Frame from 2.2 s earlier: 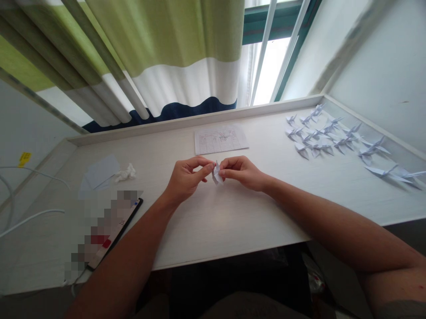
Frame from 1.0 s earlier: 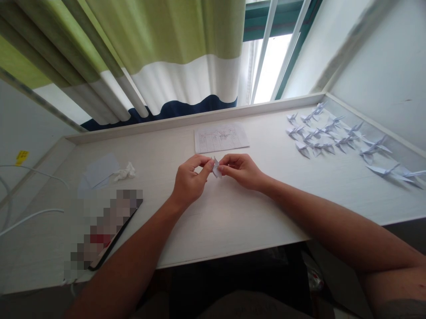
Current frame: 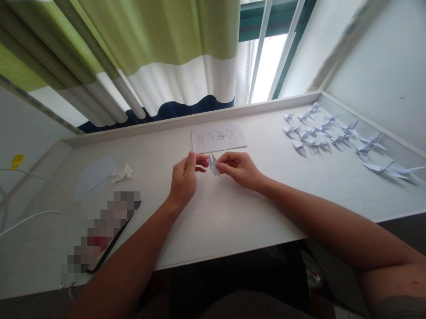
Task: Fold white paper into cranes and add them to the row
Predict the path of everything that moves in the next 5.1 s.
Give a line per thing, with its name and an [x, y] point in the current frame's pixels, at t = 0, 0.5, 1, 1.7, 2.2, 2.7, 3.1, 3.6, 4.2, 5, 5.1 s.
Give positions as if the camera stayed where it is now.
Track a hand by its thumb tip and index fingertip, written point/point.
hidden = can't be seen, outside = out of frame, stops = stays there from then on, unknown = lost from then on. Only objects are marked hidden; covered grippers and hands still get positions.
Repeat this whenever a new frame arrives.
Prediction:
left hand: [196, 149]/[209, 160] [213, 161]/[211, 166] [211, 160]/[210, 168] [213, 162]/[212, 164] [216, 161]/[211, 165] [218, 168]/[212, 169] [221, 171]/[214, 168] [220, 164]/[219, 164] [219, 162]/[218, 164] stops
right hand: [213, 167]/[217, 169] [212, 168]/[217, 168] [210, 172]/[214, 170] [211, 171]/[215, 170] [216, 163]/[216, 160] [216, 164]/[216, 160] [218, 165]/[220, 164] [217, 164]/[219, 167] stops

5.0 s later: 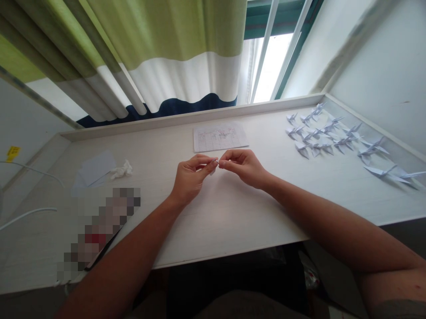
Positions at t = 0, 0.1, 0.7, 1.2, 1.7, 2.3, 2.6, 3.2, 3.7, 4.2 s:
left hand: [222, 163]/[219, 161] [221, 163]/[218, 161] [222, 166]/[218, 161] [219, 164]/[218, 161] [222, 165]/[219, 163] [221, 163]/[217, 161] [219, 162]/[216, 161] [219, 164]/[217, 161] [221, 162]/[217, 164] [216, 156]/[214, 159]

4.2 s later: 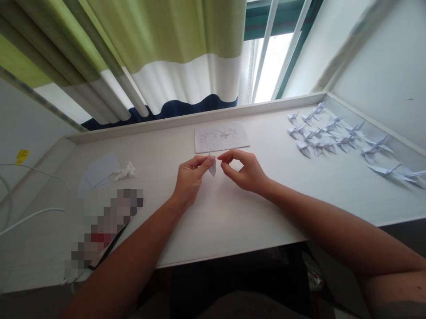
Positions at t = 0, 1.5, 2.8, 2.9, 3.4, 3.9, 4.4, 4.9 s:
small white paper crane: [213, 166] [215, 166] [218, 165] [220, 168] [289, 159] [345, 164] [356, 178] [356, 178]
left hand: [217, 157]/[215, 160] [214, 157]/[217, 160] [217, 162]/[216, 166] [218, 166]/[217, 170] [228, 170]/[225, 167] [345, 192]/[343, 176] [336, 203]/[330, 179] [137, 188]/[144, 176]
right hand: [223, 164]/[219, 164] [216, 167]/[221, 171] [222, 162]/[218, 160] [223, 159]/[221, 157] [292, 158]/[302, 156] [352, 166]/[369, 167] [366, 181]/[386, 179] [198, 184]/[200, 174]

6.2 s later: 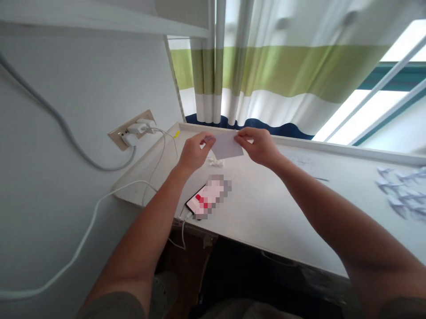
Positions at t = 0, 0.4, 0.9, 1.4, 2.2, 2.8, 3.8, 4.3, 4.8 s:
white square paper sheet: [226, 145] [309, 185] [300, 193] [291, 200] [320, 204] [322, 190] [329, 185] [330, 190] [333, 195]
left hand: [216, 140]/[215, 141] [301, 170]/[291, 173] [291, 182]/[287, 184] [220, 180]/[223, 180] [303, 195]/[299, 189] [300, 176]/[288, 173] [306, 178]/[292, 174] [310, 184]/[299, 177] [311, 188]/[303, 176]
right hand: [233, 140]/[233, 142] [317, 179]/[315, 183] [306, 186]/[304, 186] [229, 196]/[216, 188] [310, 199]/[310, 194] [313, 178]/[307, 172] [324, 183]/[317, 181] [317, 188]/[316, 184] [315, 191]/[308, 186]

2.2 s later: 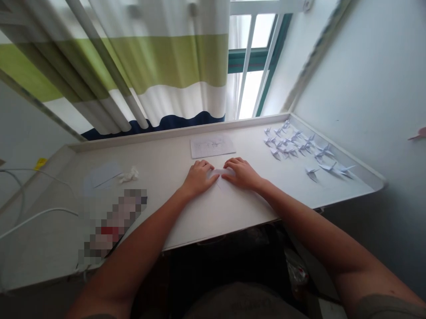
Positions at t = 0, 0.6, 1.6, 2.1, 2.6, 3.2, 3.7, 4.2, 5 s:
white square paper sheet: [222, 179] [209, 169] [211, 163] [211, 167] stops
left hand: [217, 174]/[215, 171] [202, 161]/[196, 162] [206, 162]/[201, 160] [209, 165]/[205, 161] [211, 169]/[207, 160] [215, 164]/[212, 171] [214, 164]/[212, 170] [212, 167]/[209, 173] [211, 164]/[207, 169]
right hand: [223, 176]/[224, 171] [211, 159]/[212, 154] [218, 160]/[218, 159] [214, 166]/[218, 162] [215, 170]/[214, 167] [213, 159]/[218, 165] [214, 157]/[219, 167] [214, 157]/[222, 167] [210, 163]/[221, 172]

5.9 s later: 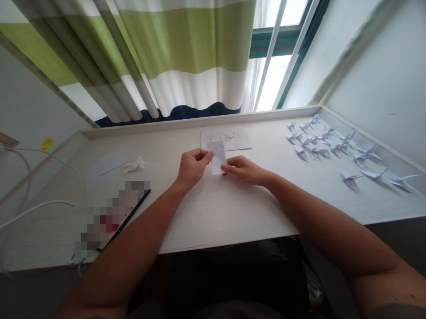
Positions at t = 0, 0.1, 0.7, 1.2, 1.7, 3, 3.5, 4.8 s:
white square paper sheet: [217, 158] [217, 158] [218, 159] [221, 164] [219, 152] [222, 157] [225, 154] [224, 153]
left hand: [217, 151]/[212, 159] [217, 152]/[212, 159] [218, 153]/[212, 162] [223, 156]/[219, 162] [230, 166]/[226, 169] [232, 170]/[230, 171] [231, 166]/[230, 169] [225, 160]/[227, 162]
right hand: [217, 168]/[225, 177] [218, 167]/[226, 177] [219, 167]/[232, 179] [221, 162]/[230, 173] [223, 156]/[226, 174] [228, 156]/[233, 166] [231, 152]/[236, 162] [222, 158]/[233, 158]

